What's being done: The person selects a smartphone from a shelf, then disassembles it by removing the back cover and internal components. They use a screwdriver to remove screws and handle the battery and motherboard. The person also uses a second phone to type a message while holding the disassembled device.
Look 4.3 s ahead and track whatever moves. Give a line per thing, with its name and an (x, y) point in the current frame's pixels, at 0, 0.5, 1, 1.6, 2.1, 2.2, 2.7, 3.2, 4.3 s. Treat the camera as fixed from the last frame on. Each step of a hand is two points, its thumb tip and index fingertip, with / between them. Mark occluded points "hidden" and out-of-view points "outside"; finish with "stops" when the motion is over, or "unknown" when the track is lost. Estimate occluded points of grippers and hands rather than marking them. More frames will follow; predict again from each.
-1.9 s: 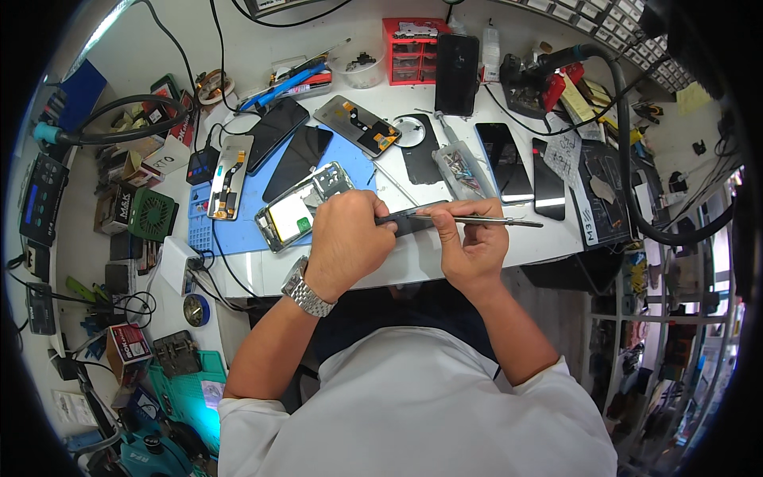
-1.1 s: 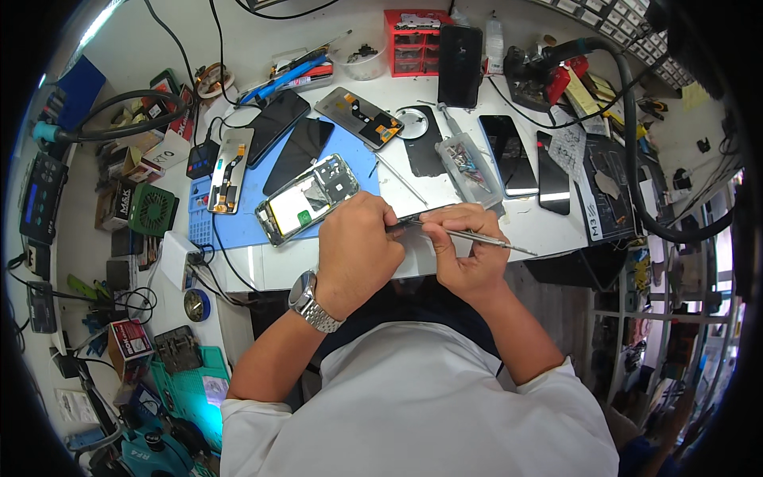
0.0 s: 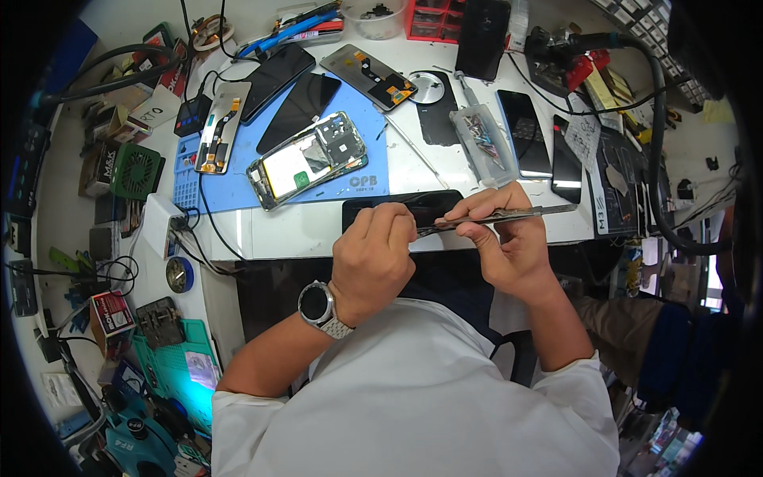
metal tweezers: (498, 217) (493, 212) (477, 200) (483, 214) (490, 211) (491, 209) (478, 195) (482, 183) (454, 213)
left hand: (388, 238)/(405, 232) (390, 241)/(406, 234) (400, 241)/(406, 236) (396, 240)/(406, 232) (397, 239)/(407, 233) (398, 238)/(407, 233) (395, 239)/(408, 233) (395, 237)/(409, 232) (398, 227)/(416, 219)
right hand: (460, 224)/(474, 215) (456, 228)/(468, 214) (449, 231)/(449, 220) (446, 232)/(455, 221) (448, 227)/(455, 220) (446, 227)/(454, 218) (434, 223)/(447, 209) (439, 209)/(453, 195) (466, 221)/(455, 197)

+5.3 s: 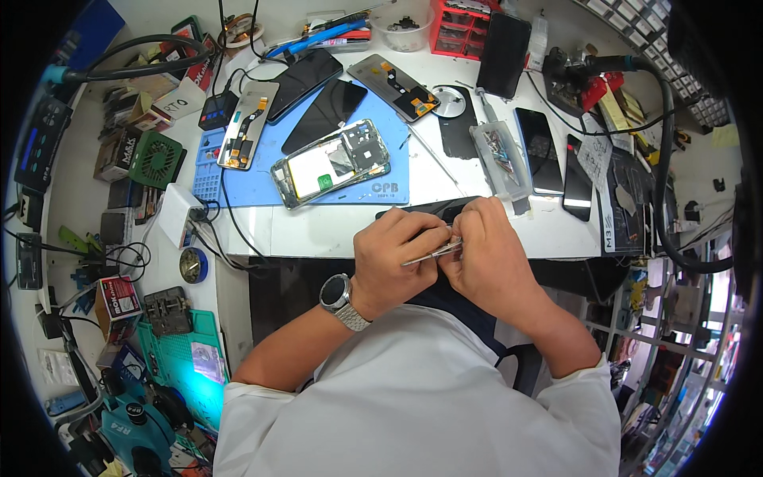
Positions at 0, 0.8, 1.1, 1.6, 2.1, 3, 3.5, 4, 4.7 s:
dark blue smartphone: (429, 215) (451, 217) (444, 206) (442, 198) (443, 198) (396, 191) (368, 244) (362, 278) (353, 296)
metal tweezers: (434, 253) (441, 255) (513, 249) (519, 238) (517, 242) (502, 234) (378, 341) (422, 335) (419, 310)
left hand: (427, 243)/(446, 231) (445, 253)/(451, 237) (444, 224)/(439, 213) (436, 214)/(428, 197) (432, 211)/(428, 196) (371, 205)/(355, 186) (332, 293)/(337, 254) (375, 317)/(343, 250) (363, 324)/(342, 264)
right hand: (452, 248)/(462, 232) (452, 266)/(462, 250) (491, 250)/(495, 238) (496, 229)/(500, 223) (498, 231)/(502, 224) (493, 235)/(491, 213) (358, 337)/(382, 242) (373, 356)/(370, 252) (386, 343)/(359, 269)

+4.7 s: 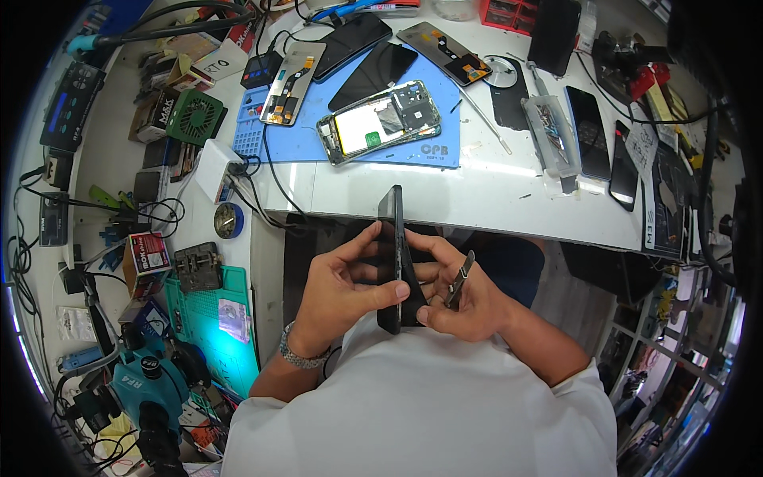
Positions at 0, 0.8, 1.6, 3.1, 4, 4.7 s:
dark blue smartphone: (393, 259) (379, 245) (295, 122) (160, 72) hidden hidden
metal tweezers: (460, 279) (459, 280) (483, 200) (502, 244) (491, 152) (489, 150)
left hand: (401, 288)/(384, 225) (403, 270)/(359, 216) (317, 169)/(313, 156) (142, 76)/(150, 77) (333, 104)/(312, 58) (373, 141)/(356, 64)
right hand: (423, 311)/(402, 231) (409, 302)/(394, 247) (426, 208)/(437, 173) (470, 228)/(469, 221) (498, 165)/(502, 147) (492, 161)/(494, 142)

